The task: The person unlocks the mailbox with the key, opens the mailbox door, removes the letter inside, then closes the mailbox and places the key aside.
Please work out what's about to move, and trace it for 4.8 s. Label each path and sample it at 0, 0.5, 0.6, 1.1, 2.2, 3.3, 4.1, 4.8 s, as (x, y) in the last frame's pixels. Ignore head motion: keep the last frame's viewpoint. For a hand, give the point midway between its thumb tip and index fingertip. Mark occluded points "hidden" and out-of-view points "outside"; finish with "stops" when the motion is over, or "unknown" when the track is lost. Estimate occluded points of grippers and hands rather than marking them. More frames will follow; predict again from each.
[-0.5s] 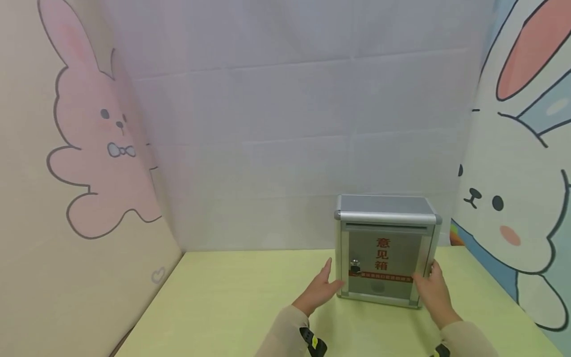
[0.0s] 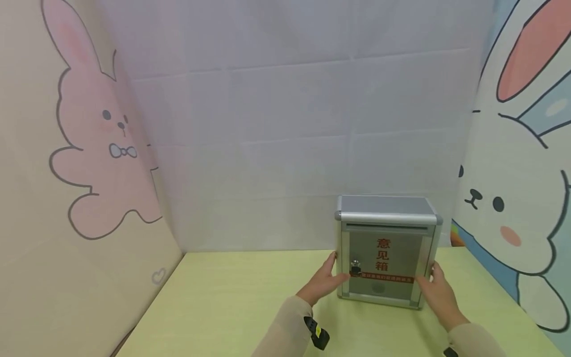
silver metal mailbox: (385, 252) (385, 254) (385, 255) (379, 261) (368, 279) (353, 285) stops
black-headed keys: (355, 269) (355, 269) (355, 269) (355, 269) (355, 269) (355, 269) (355, 269) (323, 320)
left hand: (341, 262) (342, 265) (341, 267) (333, 275) (316, 292) (298, 298) stops

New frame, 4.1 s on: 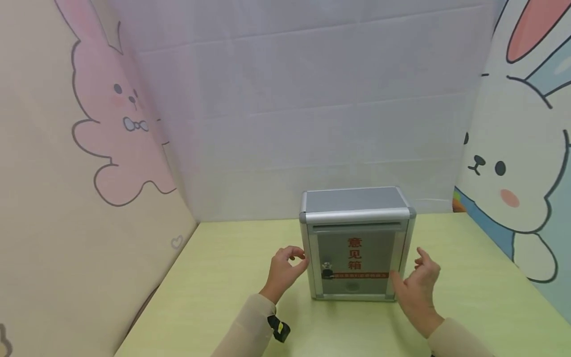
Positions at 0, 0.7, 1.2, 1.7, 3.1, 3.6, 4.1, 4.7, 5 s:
right hand: (397, 258) (325, 278) (325, 281) (327, 284) stops

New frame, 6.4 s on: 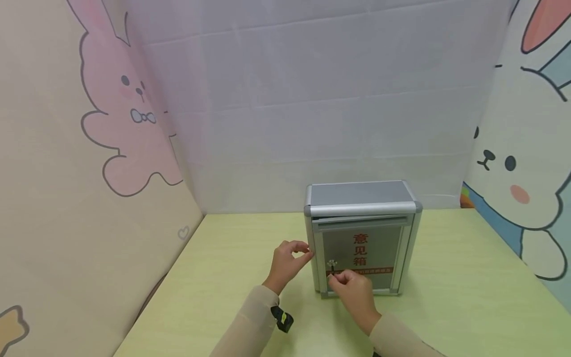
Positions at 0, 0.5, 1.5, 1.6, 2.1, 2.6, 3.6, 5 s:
black-headed keys: (333, 271) (334, 275) (338, 283) (338, 283) (339, 287) (341, 289) (346, 295) (349, 299)
left hand: (309, 251) (310, 251) (310, 252) (310, 251) (309, 252) (309, 252) (310, 252) (328, 278)
right hand: (331, 282) (331, 286) (337, 295) (338, 295) (340, 298) (342, 300) (349, 308) (353, 312)

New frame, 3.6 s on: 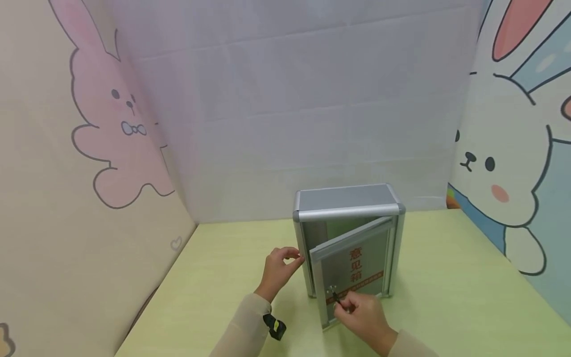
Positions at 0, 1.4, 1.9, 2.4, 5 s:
left hand: (301, 256) (320, 282) (331, 259) (336, 250) (332, 256)

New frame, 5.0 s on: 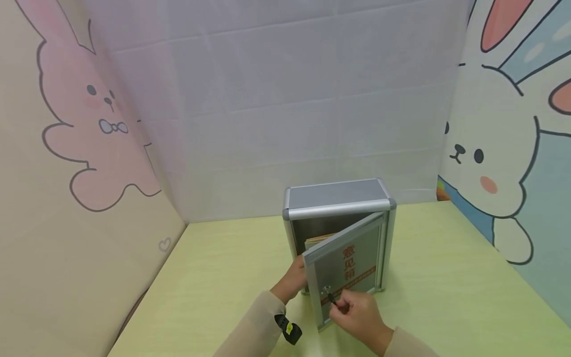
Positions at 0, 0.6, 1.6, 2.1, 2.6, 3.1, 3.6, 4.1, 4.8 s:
stack of pastel envelopes: (319, 250) (312, 254) (301, 278) (297, 280) (292, 280) (285, 280) (275, 281) (272, 286) (271, 288)
left hand: (324, 253) (317, 254) (296, 260) (288, 264) (278, 264) (269, 264) (260, 265) (254, 268) (249, 262)

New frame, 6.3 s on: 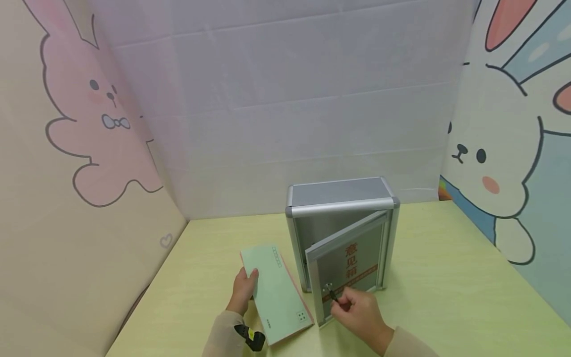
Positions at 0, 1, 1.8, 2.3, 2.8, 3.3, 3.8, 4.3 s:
black-headed keys: (334, 296) (333, 295) (332, 294) (332, 293) (332, 293) (331, 292) (330, 290) (326, 286)
left hand: (253, 268) (257, 276) (251, 290) (243, 292) (270, 254) (291, 255) (294, 259) (295, 261)

